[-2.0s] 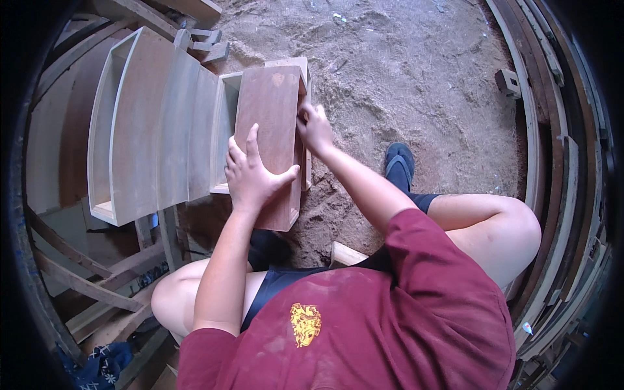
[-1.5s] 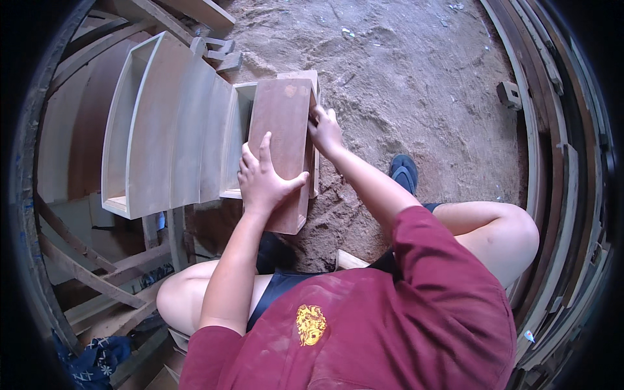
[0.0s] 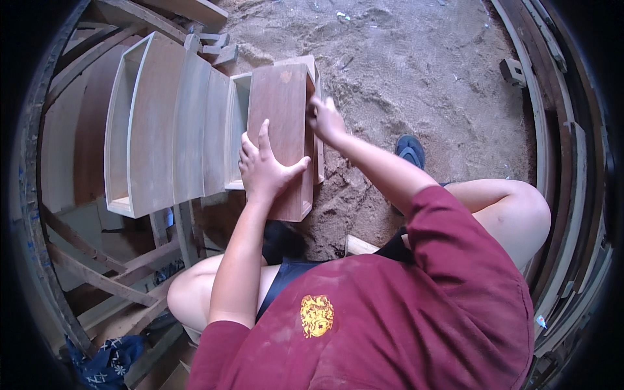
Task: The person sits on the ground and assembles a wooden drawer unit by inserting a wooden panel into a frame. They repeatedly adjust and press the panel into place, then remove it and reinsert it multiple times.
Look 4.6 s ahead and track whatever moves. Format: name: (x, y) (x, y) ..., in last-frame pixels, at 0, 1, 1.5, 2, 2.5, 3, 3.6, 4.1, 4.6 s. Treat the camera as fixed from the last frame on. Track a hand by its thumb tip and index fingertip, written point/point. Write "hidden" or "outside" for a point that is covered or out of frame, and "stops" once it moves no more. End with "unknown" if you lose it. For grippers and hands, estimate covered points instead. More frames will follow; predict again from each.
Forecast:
reddish-brown wooden drawer: (280, 139) (281, 134) (285, 132) (285, 134) (289, 130) (284, 137) stops
small folded piece of sandpaper: (312, 110) (315, 100) (324, 108) (331, 119) (327, 117) (323, 115) (314, 114) (341, 92) (372, 63)
left hand: (304, 163)/(263, 122) (308, 159)/(267, 118) (317, 157)/(273, 117) (319, 156)/(274, 118) (322, 155)/(276, 115) (314, 156)/(270, 116) (304, 160)/(263, 121) (307, 152)/(264, 116) (314, 145)/(265, 114)
right hand: (307, 117)/(312, 107) (308, 106)/(320, 104) (313, 109)/(327, 104) (315, 118)/(329, 113) (318, 105)/(328, 100) (314, 118)/(328, 108) (301, 121)/(319, 119) (344, 100)/(352, 87) (369, 65)/(366, 55)

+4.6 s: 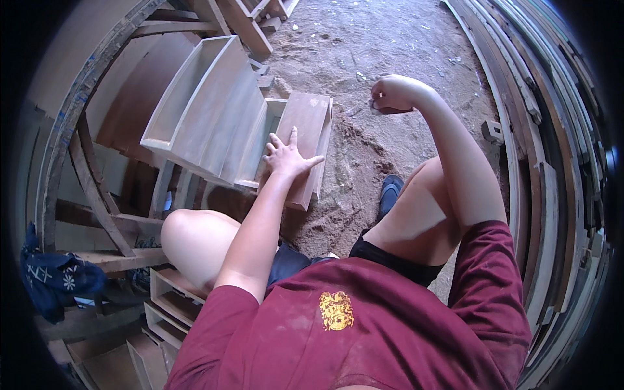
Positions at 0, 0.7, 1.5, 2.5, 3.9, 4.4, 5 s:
reddish-brown wooden drawer: (299, 146) (299, 144) (304, 140) (316, 152) stops
small folded piece of sandpaper: (375, 102) (375, 83) (358, 116) (317, 119) (314, 119) (311, 112) (317, 95)
left hand: (321, 159)/(290, 128) (281, 135)/(288, 145) (290, 126)/(284, 139) (301, 119)/(283, 116) (304, 122)/(287, 125) (295, 124)/(293, 130) (295, 122)/(295, 126)
right hand: (373, 103)/(373, 98) (374, 87)/(380, 81) (364, 117)/(355, 110) (318, 130)/(313, 115) (304, 142)/(315, 111) (299, 129)/(313, 106) (298, 112)/(319, 91)

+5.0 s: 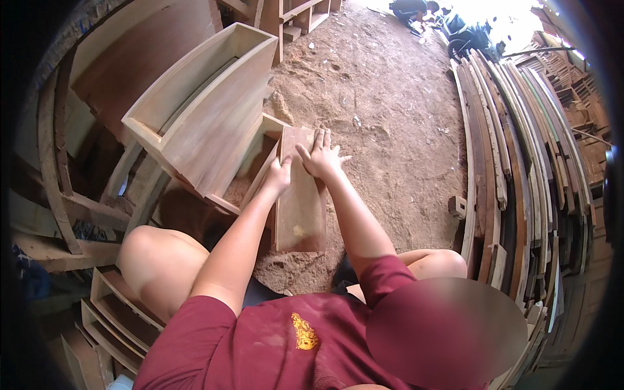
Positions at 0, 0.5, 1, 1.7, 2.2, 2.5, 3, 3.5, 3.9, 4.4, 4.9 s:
reddish-brown wooden drawer: (299, 191) (303, 190) (300, 191) (295, 194) (298, 195) (303, 190) (291, 206) (279, 199) stops
small folded piece of sandpaper: (321, 136) (323, 135) (318, 135) (308, 157) (308, 161) (313, 132) (325, 184) (330, 187) (301, 207) (328, 172) (311, 188)
left hand: (289, 155)/(284, 155) (296, 155)/(289, 155) (291, 156)/(281, 156) (286, 158)/(280, 160) (285, 157)/(282, 161) (291, 155)/(283, 155) (312, 176)/(307, 176) (303, 168)/(288, 172) (297, 168)/(282, 172) (291, 159)/(278, 168) (294, 169)/(278, 162)
right hand: (298, 146)/(323, 130) (301, 142)/(325, 127) (299, 146)/(321, 127) (288, 177)/(308, 150) (289, 178)/(307, 153) (297, 141)/(312, 124) (331, 203)/(323, 180) (318, 229)/(327, 181) (303, 244)/(294, 207) (325, 208)/(327, 168) (297, 229)/(304, 185)

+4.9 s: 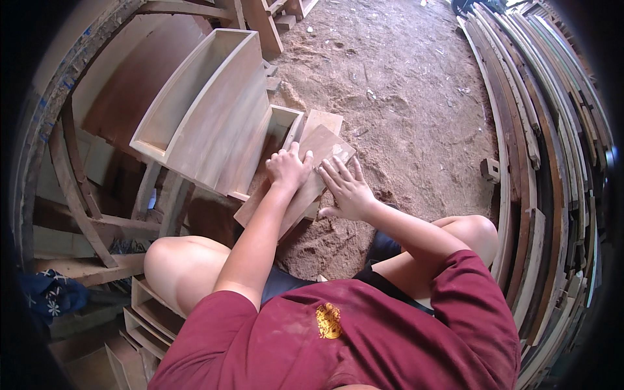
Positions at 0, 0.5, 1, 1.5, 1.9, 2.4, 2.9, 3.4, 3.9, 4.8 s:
small folded piece of sandpaper: (328, 169) (341, 145) (336, 157) (329, 164) (324, 169) (322, 170) (320, 171) (318, 171) (348, 140) hidden
right hand: (319, 212)/(321, 167) (329, 177)/(341, 141) (324, 197)/(332, 156) (321, 189)/(335, 148) (315, 211)/(316, 167) (324, 189)/(332, 150) (323, 184)/(337, 147) (312, 212)/(314, 168) (329, 178)/(345, 139) (314, 208)/(321, 165)

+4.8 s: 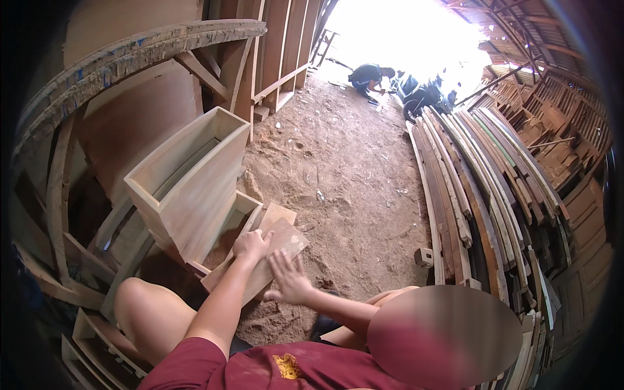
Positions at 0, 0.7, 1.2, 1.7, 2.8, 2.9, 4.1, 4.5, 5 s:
small folded piece of sandpaper: hidden hidden (269, 261) hidden hidden hidden hidden hidden (300, 237)
right hand: (268, 288)/(277, 252) (271, 283)/(281, 248) (265, 289)/(268, 255) (276, 278)/(280, 245) (271, 283)/(280, 247) (283, 265)/(297, 233) (272, 283)/(281, 244) (270, 291)/(270, 253) (285, 266)/(296, 235)

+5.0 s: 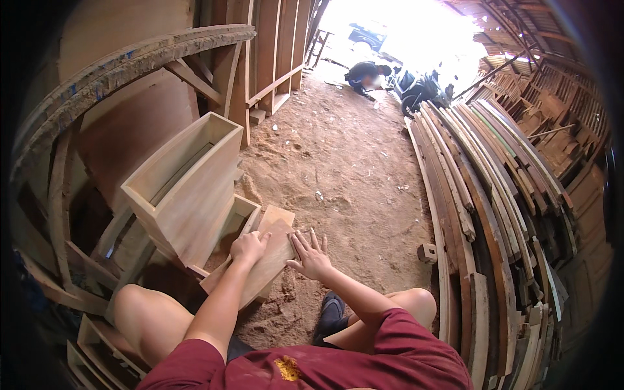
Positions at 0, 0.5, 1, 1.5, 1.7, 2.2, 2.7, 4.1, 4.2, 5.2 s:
small folded piece of sandpaper: (294, 238) (284, 247) (273, 256) (262, 265) (298, 236) (293, 237) hidden hidden hidden hidden

